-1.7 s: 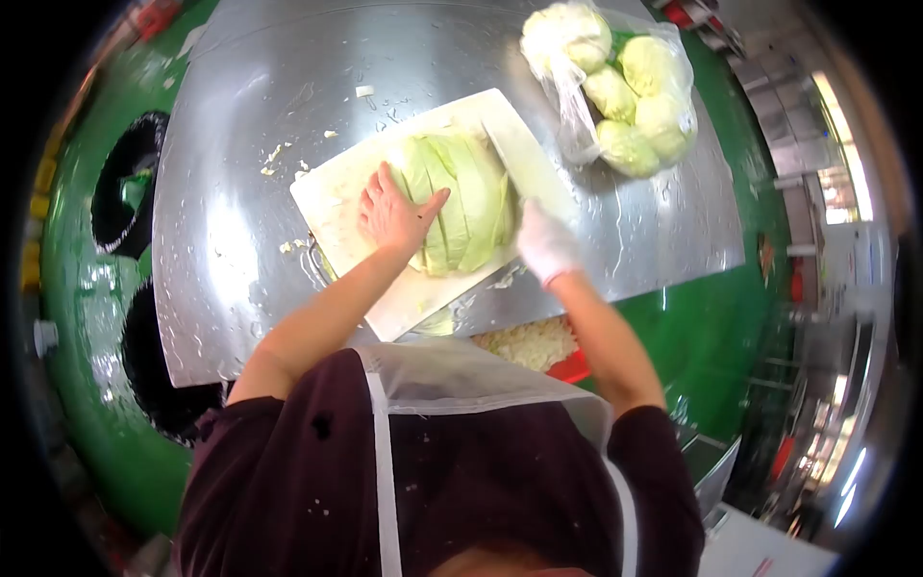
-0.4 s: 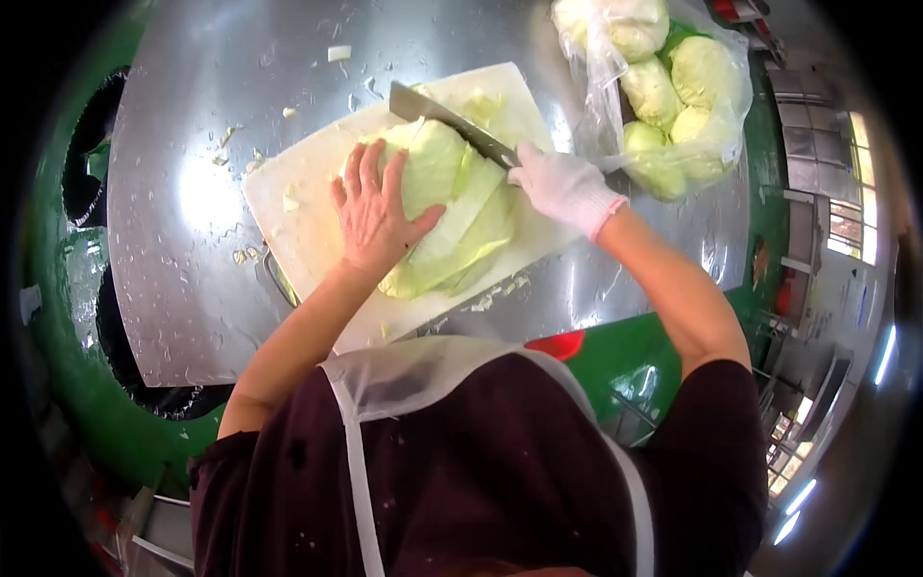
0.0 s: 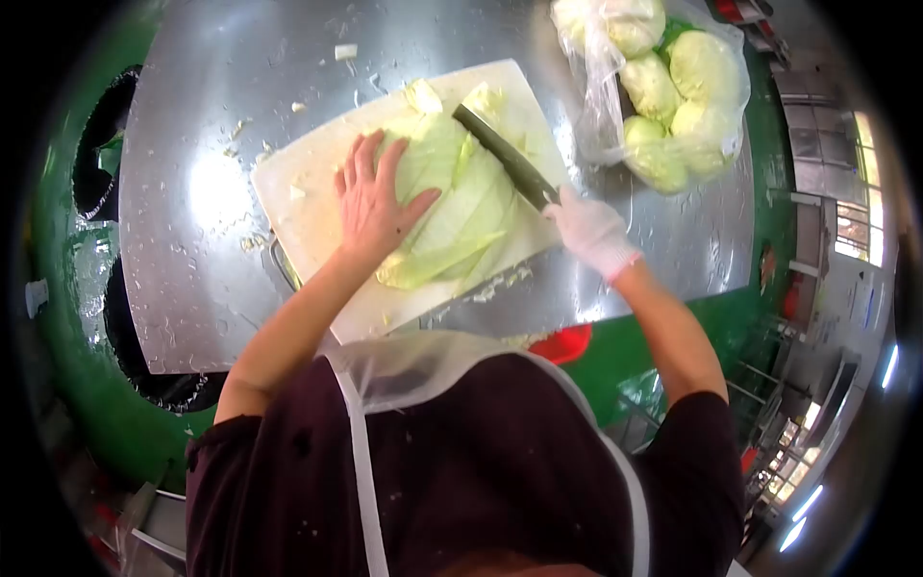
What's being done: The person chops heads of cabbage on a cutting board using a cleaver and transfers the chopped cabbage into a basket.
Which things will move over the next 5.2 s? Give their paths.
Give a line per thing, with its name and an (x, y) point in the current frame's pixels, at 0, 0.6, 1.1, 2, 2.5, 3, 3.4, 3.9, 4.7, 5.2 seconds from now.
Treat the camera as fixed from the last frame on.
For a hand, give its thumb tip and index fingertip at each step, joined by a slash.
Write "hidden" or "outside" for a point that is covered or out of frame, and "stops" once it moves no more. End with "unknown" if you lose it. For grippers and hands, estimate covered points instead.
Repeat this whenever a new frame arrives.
steel cleaver: (508, 156) (417, 119) (498, 174) (479, 177) (450, 161) (365, 153) (450, 196) (400, 194) (444, 212) (383, 210)
cut cabbage: (440, 199) (429, 200) (439, 208) (442, 210) (436, 205) (434, 214) (442, 212) (431, 204) (428, 209) (415, 195)
left hand: (429, 191)/(400, 144) (415, 195)/(405, 158) (415, 193)/(404, 160) (405, 198)/(399, 171) (392, 204)/(384, 186) (391, 205)/(387, 187) (393, 205)/(390, 188) (375, 210)/(374, 196) (379, 212)/(379, 202) (369, 213)/(366, 201)
right hand: (551, 207)/(565, 204) (480, 164)/(492, 153) (546, 230)/(560, 223) (533, 210)/(543, 197) (528, 230)/(541, 224) (444, 187)/(450, 180) (514, 246)/(527, 236) (497, 239)/(498, 230) (505, 264)/(517, 255) (461, 256)/(470, 248)

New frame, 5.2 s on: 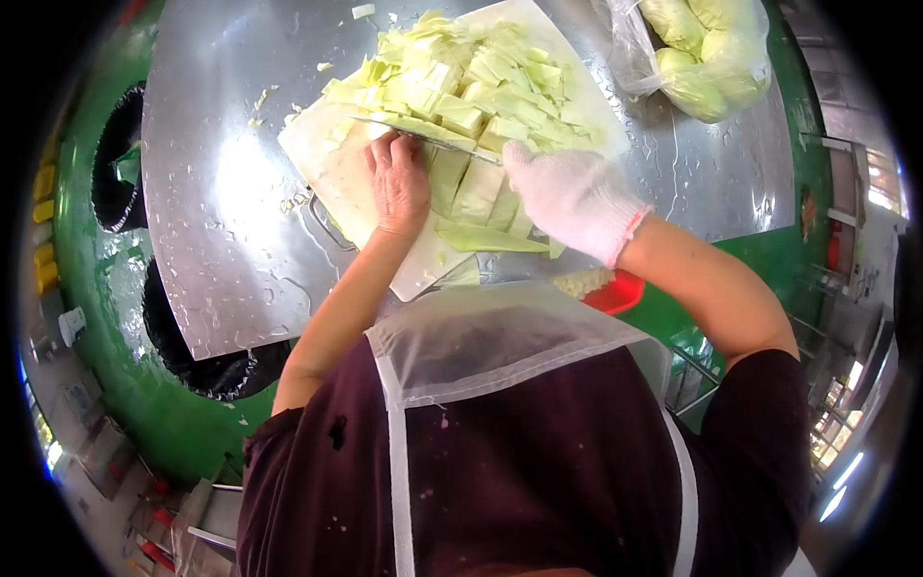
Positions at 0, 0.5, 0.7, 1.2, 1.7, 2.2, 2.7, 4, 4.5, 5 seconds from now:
steel cleaver: (433, 138) (474, 146) (481, 159) (445, 161) (435, 153) (485, 121) (502, 186) (434, 190) (703, 229) (698, 290)
cut cabbage: (461, 130) (475, 134) (479, 139) (461, 135) (467, 134) (469, 142) (471, 136) (457, 154) (485, 148) (480, 111)
left hand: (415, 153)/(411, 141) (415, 153)/(413, 142) (418, 154)/(417, 143) (419, 171)/(415, 161) (455, 215)/(457, 200) (492, 236)/(509, 230) (476, 231)/(491, 221) (449, 272)/(460, 247) (507, 245)/(534, 233) (569, 222)/(593, 225)
right hand: (522, 176)/(529, 169) (553, 177)/(559, 171) (557, 205)/(565, 198) (532, 196)/(543, 195) (512, 175)/(515, 162) (581, 180)/(588, 170) (570, 235)/(582, 229) (514, 222)/(521, 209) (678, 285)/(674, 282) (669, 332)/(668, 321)

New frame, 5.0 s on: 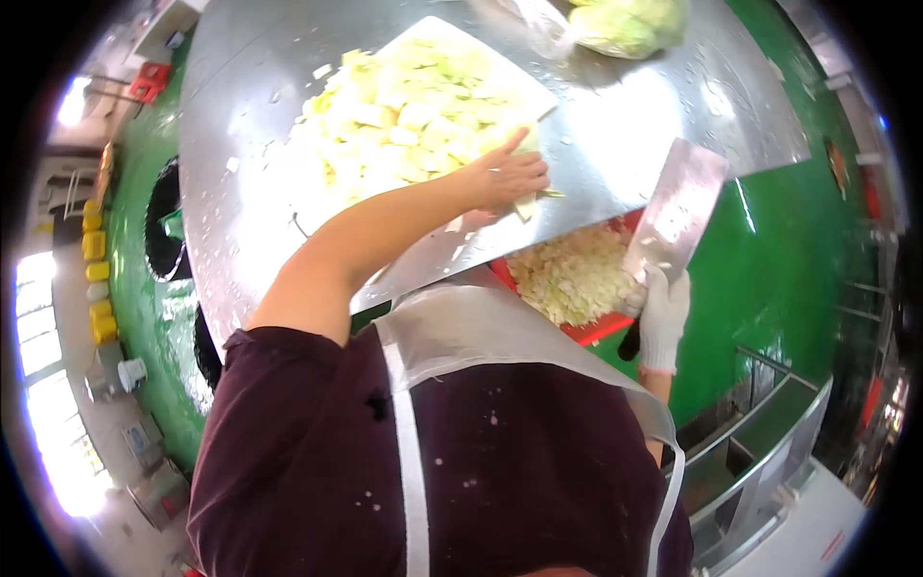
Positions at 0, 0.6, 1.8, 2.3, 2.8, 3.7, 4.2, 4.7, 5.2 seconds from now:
steel cleaver: (675, 213) (335, 211) (348, 178) (343, 152) (323, 194) (489, 29) (459, 72) (633, 155) (687, 275)
cut cabbage: (411, 123) (411, 123) (411, 123) (411, 123) (411, 123) (411, 123) (449, 136) (598, 193) (647, 279)
left hand: (514, 187)/(538, 183) (179, 123)/(197, 109) (351, 227)/(345, 212) (353, 218)/(348, 204) (332, 228)/(328, 217) (349, 118)/(307, 96) (417, 227)/(390, 132) (529, 220)/(569, 160) (637, 253)/(673, 259)
right hand: (655, 271)/(657, 263) (390, 251)/(402, 231) (394, 212)/(409, 207) (385, 201)/(401, 194) (368, 225)/(381, 219) (515, 74)/(523, 77) (542, 84)/(529, 84) (676, 198)/(674, 191) (681, 326)/(684, 321)

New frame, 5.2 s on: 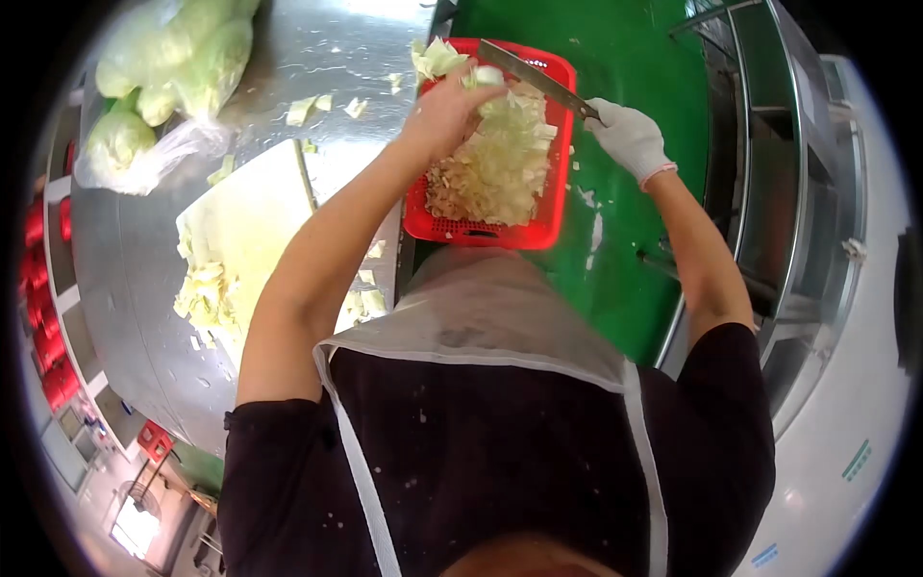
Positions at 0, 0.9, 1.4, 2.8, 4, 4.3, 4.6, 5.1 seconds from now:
steel cleaver: (534, 76) (591, 174) (502, 139) (241, 332) (234, 322) (257, 294) (239, 176) (318, 170)
cut cabbage: (505, 144) (505, 144) (218, 289) (240, 341) (245, 359) (245, 359) (268, 295) (270, 293)
left hand: (471, 129)/(500, 91) (500, 102)/(513, 62) (174, 288)/(174, 285) (267, 340)/(250, 344) (259, 400)/(253, 389) (236, 380)/(227, 378) (227, 295)/(212, 293) (287, 369)/(240, 361)
right hand: (589, 120)/(587, 109) (589, 223)/(590, 216) (519, 198)/(523, 190) (305, 337)/(304, 315) (305, 336)/(310, 319) (314, 301)/(324, 279) (298, 197)/(325, 165) (396, 213)/(420, 195)

